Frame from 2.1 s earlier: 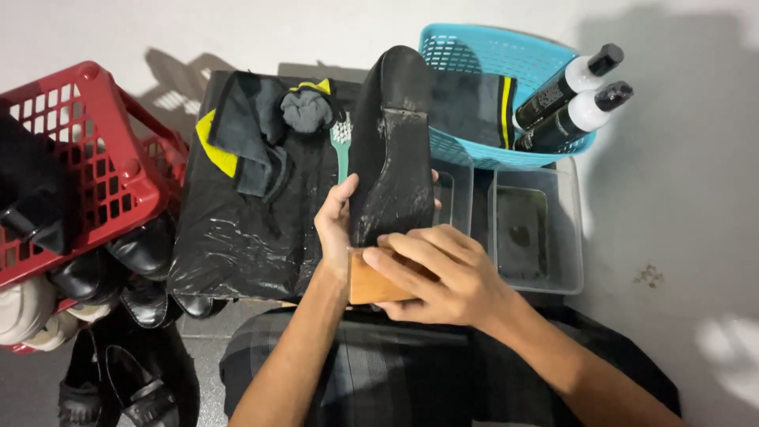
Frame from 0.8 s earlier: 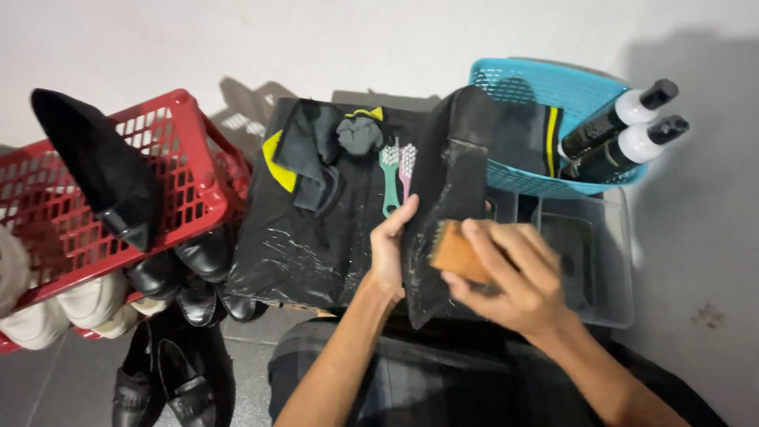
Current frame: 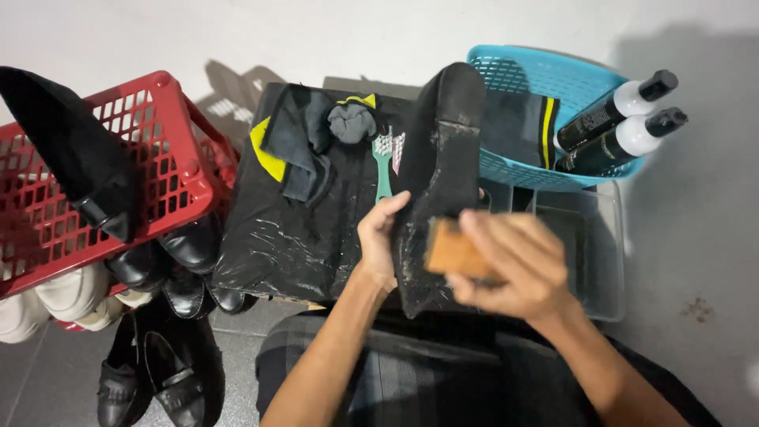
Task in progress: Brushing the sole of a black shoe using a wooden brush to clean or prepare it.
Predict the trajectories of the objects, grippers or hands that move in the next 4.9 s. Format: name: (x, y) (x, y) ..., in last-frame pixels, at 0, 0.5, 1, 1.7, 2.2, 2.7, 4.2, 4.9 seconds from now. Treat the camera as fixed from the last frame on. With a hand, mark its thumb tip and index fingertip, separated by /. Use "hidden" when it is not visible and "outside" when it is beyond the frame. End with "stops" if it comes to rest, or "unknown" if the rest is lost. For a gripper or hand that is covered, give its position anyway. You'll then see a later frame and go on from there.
black pointed flat shoe: (441, 185) (435, 182) (442, 181) (439, 188) (436, 191) (459, 212) (429, 190) (441, 197)
wooden shoe brush: (464, 251) (479, 233) (466, 235) (461, 220) (423, 298) (505, 185) (437, 265) (442, 266)
left hand: (409, 188)/(438, 192) (416, 208)/(439, 214) (413, 192)/(450, 196) (421, 181)/(453, 203) (419, 167)/(463, 190) (435, 210)/(457, 220) (418, 185)/(451, 206) (418, 195)/(446, 208)
right hand: (445, 277)/(459, 229) (451, 264)/(465, 221) (446, 251)/(476, 203) (418, 288)/(429, 248) (415, 296)/(416, 266) (475, 219)/(497, 172) (424, 291)/(432, 253) (424, 293)/(437, 252)

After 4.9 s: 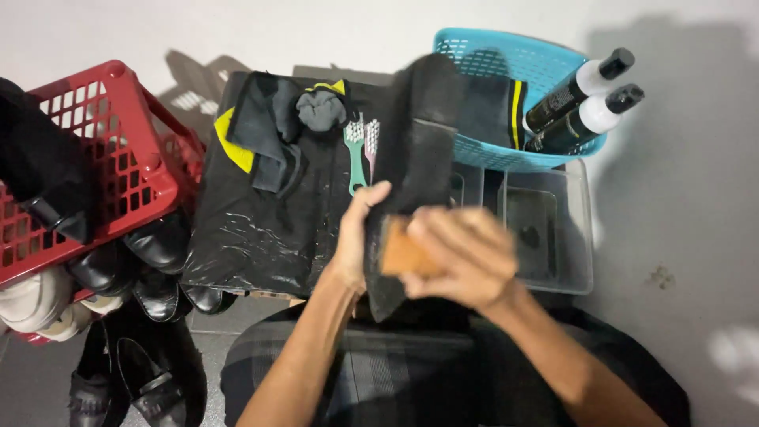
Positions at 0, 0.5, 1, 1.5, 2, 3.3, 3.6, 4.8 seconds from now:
black pointed flat shoe: (414, 180) (399, 173) (417, 185) (409, 176) (375, 165) (377, 158) (394, 152) (410, 204)
wooden shoe brush: (416, 248) (374, 318) (405, 262) (415, 252) (385, 290) (447, 214) (444, 234) (468, 202)
left hand: (391, 179)/(420, 192) (377, 174)/(416, 194) (395, 182)/(425, 197) (379, 177)/(408, 183) (345, 153)/(403, 162) (345, 156)/(414, 160) (360, 156)/(389, 166) (392, 187)/(422, 194)
right hand: (399, 276)/(410, 234) (370, 337)/(370, 302) (399, 281)/(403, 266) (401, 274)/(410, 240) (382, 311)/(381, 289) (431, 240)/(454, 196) (432, 263)/(450, 209) (456, 217)/(461, 176)

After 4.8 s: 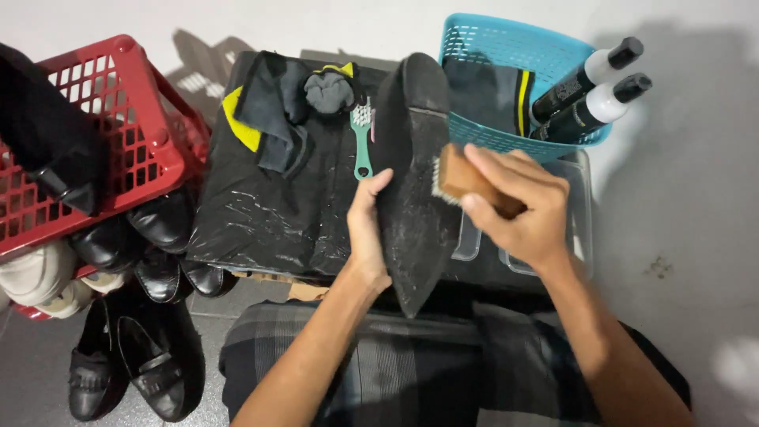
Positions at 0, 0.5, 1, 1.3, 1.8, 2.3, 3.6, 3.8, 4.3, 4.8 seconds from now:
black pointed flat shoe: (415, 184) (398, 174) (434, 213) (438, 231) (437, 230) (440, 216) (443, 215) (449, 216) (445, 226) (457, 226)
wooden shoe brush: (473, 181) (439, 209) (506, 137) (490, 153) (517, 127) (531, 124) (519, 128) (505, 124) (490, 146) (554, 113)
left hand: (398, 166)/(428, 175) (371, 158)/(403, 166) (410, 229)/(421, 233) (424, 256)/(425, 242) (419, 261)/(421, 242) (412, 274)/(411, 254) (433, 267)/(446, 224) (450, 274)/(479, 235) (427, 286)/(455, 238) (426, 286)/(478, 257)
right hand: (460, 196)/(467, 156) (426, 237)/(435, 192) (494, 139)/(520, 105) (484, 158)/(506, 123) (499, 137)/(525, 104) (518, 134)/(550, 99) (500, 140)/(524, 112) (499, 141)/(520, 111) (485, 166)/(511, 135) (532, 133)/(562, 101)

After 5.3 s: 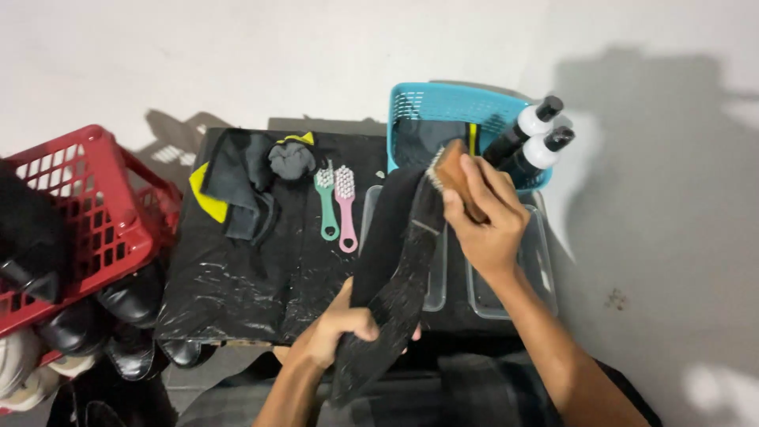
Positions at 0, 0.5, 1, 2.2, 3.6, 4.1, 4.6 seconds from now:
black pointed flat shoe: (389, 279) (381, 275) (385, 282) (382, 278) (367, 275) (382, 277) (383, 276)
wooden shoe brush: (459, 179) (429, 197) (429, 195) (434, 208) (424, 230) (477, 185) (476, 197)
left hand: (371, 334)/(411, 318) (388, 334)/(399, 281) (367, 329)/(418, 306) (353, 329)/(419, 294) (320, 305)/(404, 283) (331, 308)/(410, 304) (335, 302)/(408, 308)
right hand: (446, 197)/(464, 166) (426, 207)/(435, 179) (428, 206)/(439, 177) (431, 210)/(440, 184) (417, 245)/(423, 218) (462, 197)/(473, 169) (469, 213)/(479, 183)

